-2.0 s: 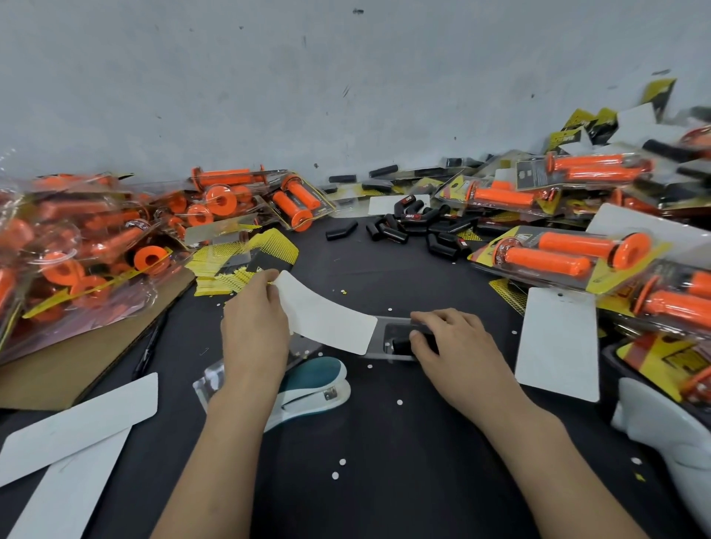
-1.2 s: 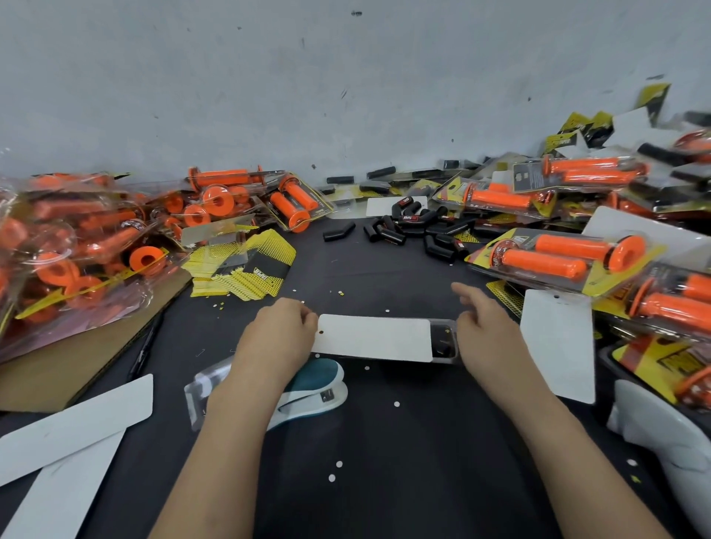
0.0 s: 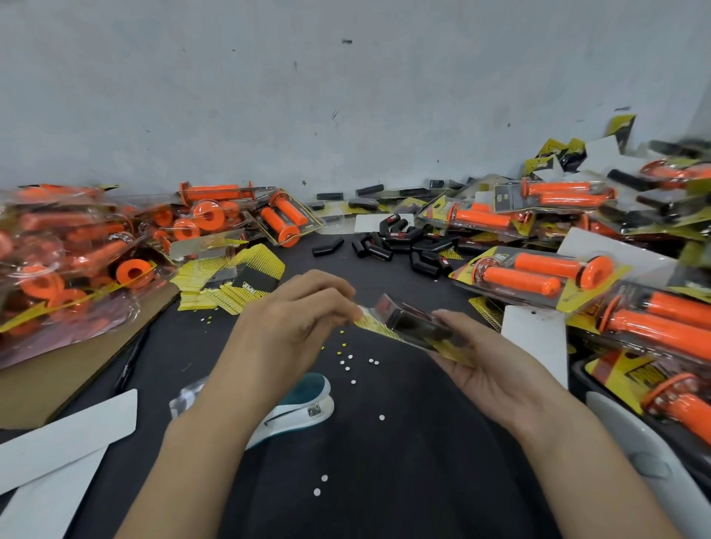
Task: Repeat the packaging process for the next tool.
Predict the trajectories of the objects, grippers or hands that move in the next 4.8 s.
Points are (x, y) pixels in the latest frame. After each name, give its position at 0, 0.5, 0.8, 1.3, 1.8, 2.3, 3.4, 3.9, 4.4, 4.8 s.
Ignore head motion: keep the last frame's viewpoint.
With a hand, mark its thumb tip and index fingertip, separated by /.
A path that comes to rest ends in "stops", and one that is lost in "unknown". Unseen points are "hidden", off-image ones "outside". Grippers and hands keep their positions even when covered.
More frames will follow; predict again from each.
yellow and black backing card with white back: (409, 336) (404, 387) (376, 397) (366, 410) (365, 413) (365, 407) (455, 324) (635, 238) hidden hidden
clear blister holding a black tool: (416, 325) (406, 369) (376, 376) (369, 388) (368, 394) (371, 391) (457, 320) (638, 232) hidden hidden
left hand: (346, 311)/(355, 315) (315, 318)/(325, 344) (312, 319)/(325, 345) (317, 334)/(320, 358) (298, 369)/(308, 366) (303, 362)/(306, 365) (398, 317)/(398, 343) (567, 246)/(573, 271) (660, 208)/(660, 229) (362, 254)/(367, 271)
right hand: (439, 309)/(426, 316) (419, 352)/(414, 335) (391, 359)/(386, 344) (384, 368)/(378, 356) (384, 375)/(379, 363) (383, 372)/(380, 359) (494, 296)/(492, 257) outside outside (412, 281)/(402, 254)

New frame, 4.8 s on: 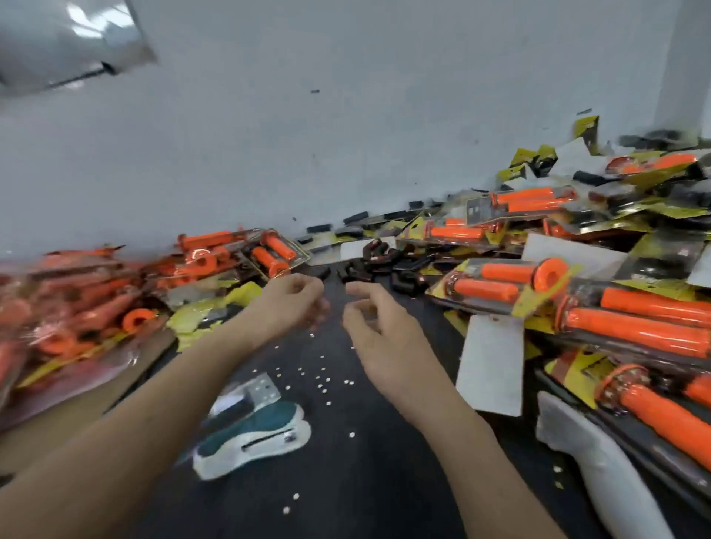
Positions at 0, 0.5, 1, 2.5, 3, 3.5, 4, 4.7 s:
clear plastic blister shell: (239, 402) (239, 402) (231, 415) (369, 374) (367, 371) (358, 386) (350, 395) (350, 395)
black angled tool with logo: hidden hidden hidden hidden (355, 274) (356, 267) (337, 340) (337, 340)
left hand: (319, 283)/(327, 298) (197, 331)/(196, 337) (229, 407)/(238, 374) (296, 319)/(296, 305) (347, 291)/(357, 269) (359, 262)/(355, 257) (319, 346)/(314, 321) (320, 342)/(331, 328)
right hand: (348, 304)/(339, 281) (279, 353)/(270, 338) (290, 349)/(281, 334) (405, 343)/(392, 329) (407, 341)/(397, 328) (399, 354)/(389, 341) (377, 311)/(364, 322) (359, 321)/(346, 291)

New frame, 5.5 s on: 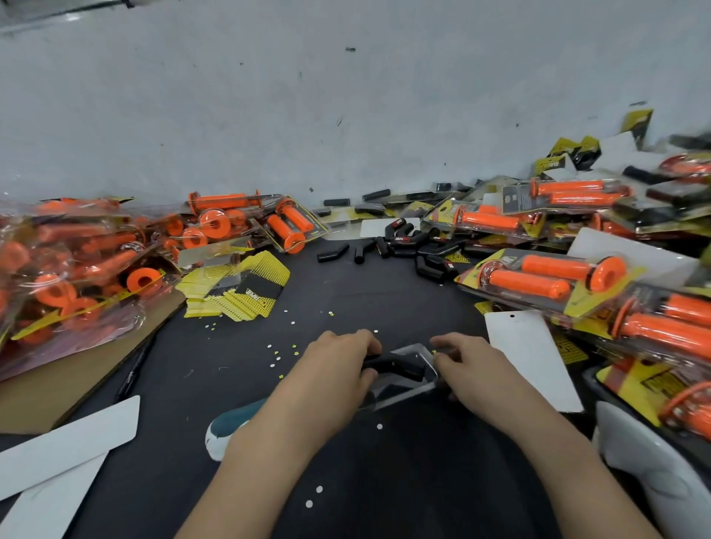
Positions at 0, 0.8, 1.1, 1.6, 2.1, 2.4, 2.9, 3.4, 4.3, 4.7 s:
black angled tool with logo: (393, 367) (398, 380) stops
yellow and black backing card with white back: hidden hidden (263, 284) (263, 284) (261, 279) (257, 283) (326, 297) (320, 313) (333, 308) (305, 330)
left hand: (373, 360)/(381, 346) (404, 319)/(402, 320) (386, 284)/(380, 284) (245, 263)/(235, 246) (256, 310)/(273, 290) (253, 308)/(273, 296) (277, 290)/(294, 296) (269, 339)/(278, 351) (247, 305)/(242, 278) (251, 332)/(272, 335)
right hand: (434, 351)/(426, 333) (447, 320)/(444, 304) (457, 309)/(452, 293) (416, 299)/(405, 285) (410, 300)/(400, 287) (412, 300)/(404, 285) (392, 287)/(389, 271) (376, 302)/(362, 295) (385, 306)/(372, 303) (395, 309)/(391, 287)

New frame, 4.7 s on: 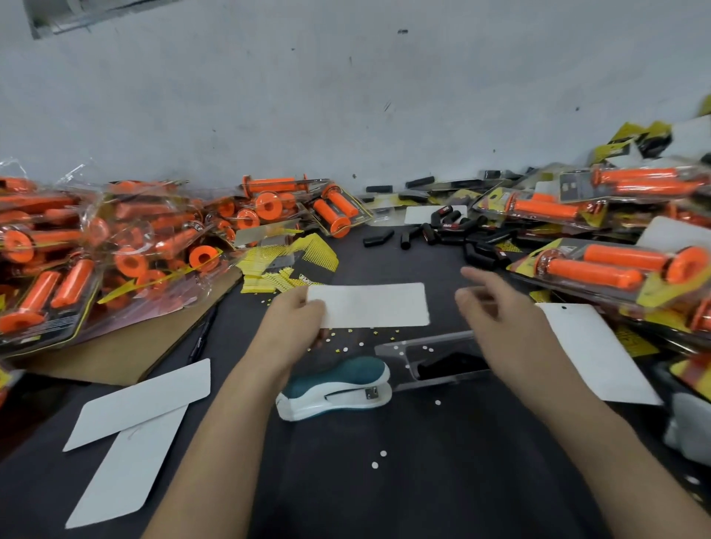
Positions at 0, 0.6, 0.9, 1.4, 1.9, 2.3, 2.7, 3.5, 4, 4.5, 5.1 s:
clear plastic blister shell: (435, 360) (439, 344) (441, 344) (450, 344) (470, 343) (437, 343) (436, 342) (452, 332) (494, 292) (490, 352) (442, 379)
black angled tool with logo: (451, 365) (451, 365) (451, 365) (451, 365) (479, 342) hidden hidden hidden (485, 292) (489, 345) (440, 371)
yellow and black backing card with white back: (368, 306) (371, 330) (378, 331) (394, 334) (410, 339) (435, 341) (438, 339) (457, 330) (507, 301) (497, 367) (445, 398)
left hand: (316, 306)/(335, 310) (318, 306)/(314, 319) (324, 300)/(319, 284) (343, 309)/(338, 297) (343, 316)/(339, 342) (369, 317)/(366, 344) (316, 256)/(301, 248) (388, 313)/(394, 317) (417, 307)/(424, 311) (357, 304)/(371, 302) (364, 298)/(378, 327)
right hand: (460, 289)/(454, 268) (453, 338)/(456, 318) (457, 340)/(459, 318) (458, 338)/(461, 314) (495, 326)/(497, 298) (479, 337)/(484, 311) (483, 334)/(484, 302) (500, 324)/(503, 287) (546, 274)/(500, 280) (514, 337)/(509, 314) (463, 362)/(458, 336)

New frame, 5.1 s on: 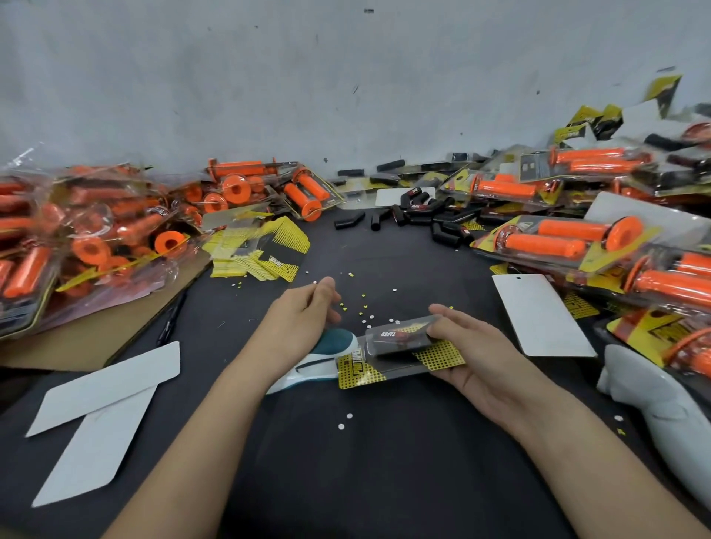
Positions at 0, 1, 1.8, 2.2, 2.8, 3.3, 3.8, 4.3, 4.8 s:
clear plastic blister shell: (400, 342) (388, 348) (370, 355) (370, 355) (344, 354) (397, 290) (408, 244) (512, 258) outside
black angled tool with logo: (401, 338) (392, 341) hidden hidden (376, 353) (414, 296) (424, 256) (511, 270) hidden
yellow and black backing card with white back: (400, 357) (387, 363) (359, 364) (359, 364) (328, 365) (384, 292) (409, 242) (504, 245) outside
teal and white stapler: (313, 360) (309, 359) (306, 360) (302, 369) (308, 360) (314, 360) stops
left hand: (328, 273)/(344, 301) (327, 315)/(337, 326) (333, 336)/(334, 323) (329, 351)/(328, 318) (333, 287)/(349, 313) (370, 272)/(367, 260) (361, 247)/(369, 244) (407, 236)/(420, 234) (665, 254)/(676, 262)
right hand: (424, 329)/(420, 306) (410, 334)/(407, 319) (298, 279)/(291, 282) (301, 310)/(292, 332) (349, 367)/(352, 321) (395, 314)/(396, 262) (430, 254)/(450, 203) (542, 237)/(527, 229) outside

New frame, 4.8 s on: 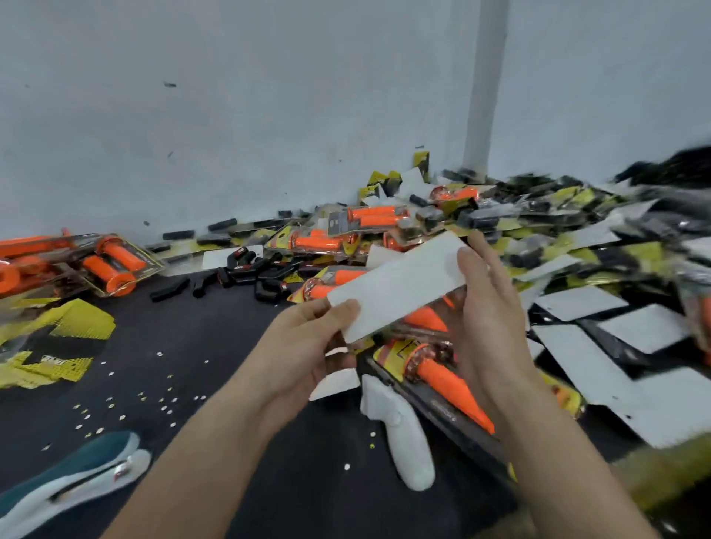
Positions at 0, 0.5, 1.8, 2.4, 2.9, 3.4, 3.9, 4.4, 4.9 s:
yellow and black backing card with white back: hidden hidden (76, 350) (122, 345) (134, 352) stops
blister pack of orange grips: (22, 264) (22, 264) (22, 264) (22, 264) (7, 237) (5, 248) outside hidden hidden
blister pack of orange grips: (116, 266) (116, 266) (116, 266) (116, 266) (116, 266) (116, 266) (61, 255) outside outside
clear plastic blister shell: hidden hidden hidden hidden hidden hidden (141, 264) (154, 274) (124, 278)
clear plastic blister shell: hidden hidden outside outside (6, 389) stops
left hand: (356, 308)/(368, 310) (451, 187)/(456, 205) (66, 289)/(41, 285) (60, 301)/(38, 314) (17, 276)/(22, 262) (81, 244)/(71, 252) (119, 263)/(127, 254) (149, 286)/(138, 277) (137, 241)/(120, 246)
right hand: (461, 251)/(463, 224) (471, 223)/(485, 200) (140, 301)/(137, 292) (148, 294)/(146, 290) (163, 282)/(156, 278) (183, 271)/(191, 271) (218, 264)/(224, 255) (167, 265)/(168, 254) (154, 247)/(151, 258)

